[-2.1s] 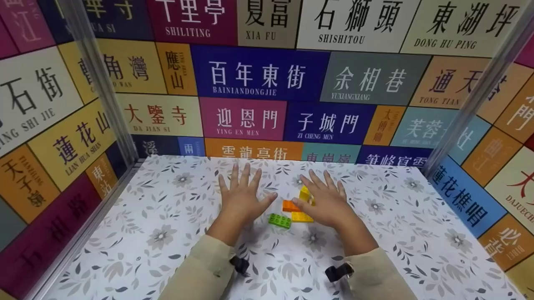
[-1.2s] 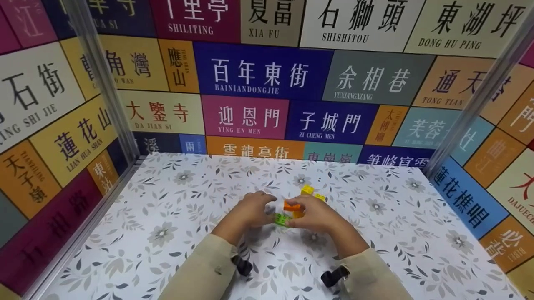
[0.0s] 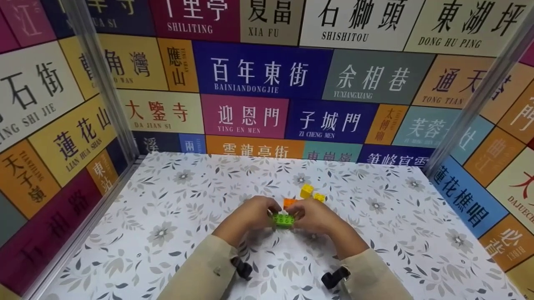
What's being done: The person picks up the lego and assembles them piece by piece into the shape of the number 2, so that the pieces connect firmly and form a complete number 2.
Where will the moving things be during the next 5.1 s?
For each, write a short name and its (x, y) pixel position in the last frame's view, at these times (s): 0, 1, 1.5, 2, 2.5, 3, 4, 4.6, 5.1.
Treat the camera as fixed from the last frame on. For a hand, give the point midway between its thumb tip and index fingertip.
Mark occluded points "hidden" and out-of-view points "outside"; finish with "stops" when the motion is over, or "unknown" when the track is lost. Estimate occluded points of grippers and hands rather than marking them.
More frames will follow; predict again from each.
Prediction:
green flat lego brick: (284, 221) (281, 232) stops
yellow square lego brick: (320, 198) (320, 198) (320, 198) (320, 198) (318, 200) (318, 201) (300, 198) (284, 207) (281, 220)
left hand: (282, 216) (277, 229) (279, 230) (278, 230) (279, 230) (278, 230) (278, 229) (278, 229) (275, 226)
right hand: (295, 215) (293, 228) (306, 205) (324, 193) (323, 194) (325, 193) (307, 191) (290, 200) (287, 212)

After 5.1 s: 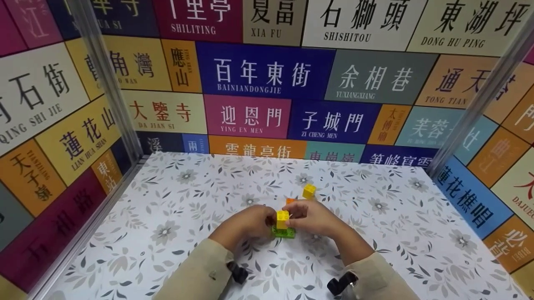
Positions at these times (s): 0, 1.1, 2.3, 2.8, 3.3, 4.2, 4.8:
right hand: (289, 212) (284, 219) (285, 217) (285, 218) (286, 218) (309, 193) (303, 197)

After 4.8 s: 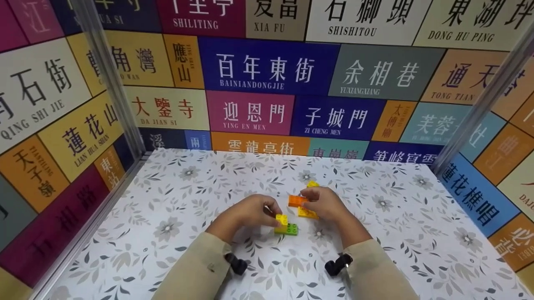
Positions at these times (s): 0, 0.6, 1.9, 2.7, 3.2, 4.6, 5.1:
orange flat lego brick: (298, 201) (299, 201) (291, 200) (291, 207) (291, 211) stops
left hand: (285, 217) (288, 215) (289, 212) stops
right hand: (307, 194) (307, 194) (301, 195) (300, 202) (299, 206) stops

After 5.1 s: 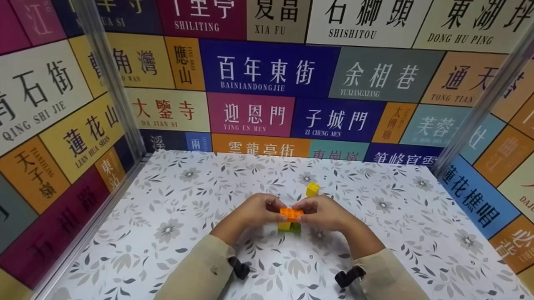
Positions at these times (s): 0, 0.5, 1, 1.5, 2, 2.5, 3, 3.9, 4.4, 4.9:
yellow square lego brick: (312, 190) (312, 190) (312, 190) (312, 190) (312, 190) (312, 190) (313, 188) (305, 199) (300, 206) (298, 207)
right hand: (300, 210) (301, 209) (302, 205) (316, 193) (325, 185) (319, 183) (320, 181) (311, 191) (305, 198) (304, 198)

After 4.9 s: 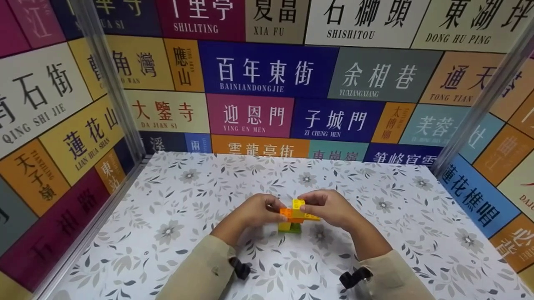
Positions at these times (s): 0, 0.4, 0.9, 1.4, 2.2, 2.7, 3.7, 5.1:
yellow flat lego brick: (311, 217) (311, 217) (311, 217) (311, 217) (311, 217) (311, 217) (311, 214) (299, 198)
right hand: (304, 199) (305, 200) (305, 200) (305, 201) (312, 195) (316, 202) (317, 209) (308, 194)

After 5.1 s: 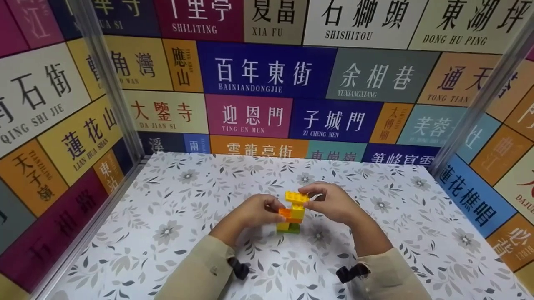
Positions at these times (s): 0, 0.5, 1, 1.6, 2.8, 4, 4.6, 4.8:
green flat lego brick: (290, 229) (290, 230) (289, 230) (289, 230) (289, 230) (289, 227) (289, 219) (289, 218)
yellow square lego brick: (283, 226) (283, 226) (283, 226) (283, 227) (282, 226) (283, 219) (284, 209) (284, 209)
orange flat lego brick: (287, 215) (287, 215) (287, 215) (287, 216) (287, 216) (289, 209) (289, 200) (289, 200)
yellow square lego brick: (298, 211) (297, 213) (297, 213) (297, 213) (297, 213) (296, 201) (295, 191) (294, 191)
yellow flat lego brick: (297, 197) (291, 200) (292, 201) (292, 202) (292, 203) (292, 191) (289, 184) (289, 185)
left hand: (289, 211) (288, 212) (287, 212) (287, 212) (288, 212) (289, 201) (284, 196) (284, 196)

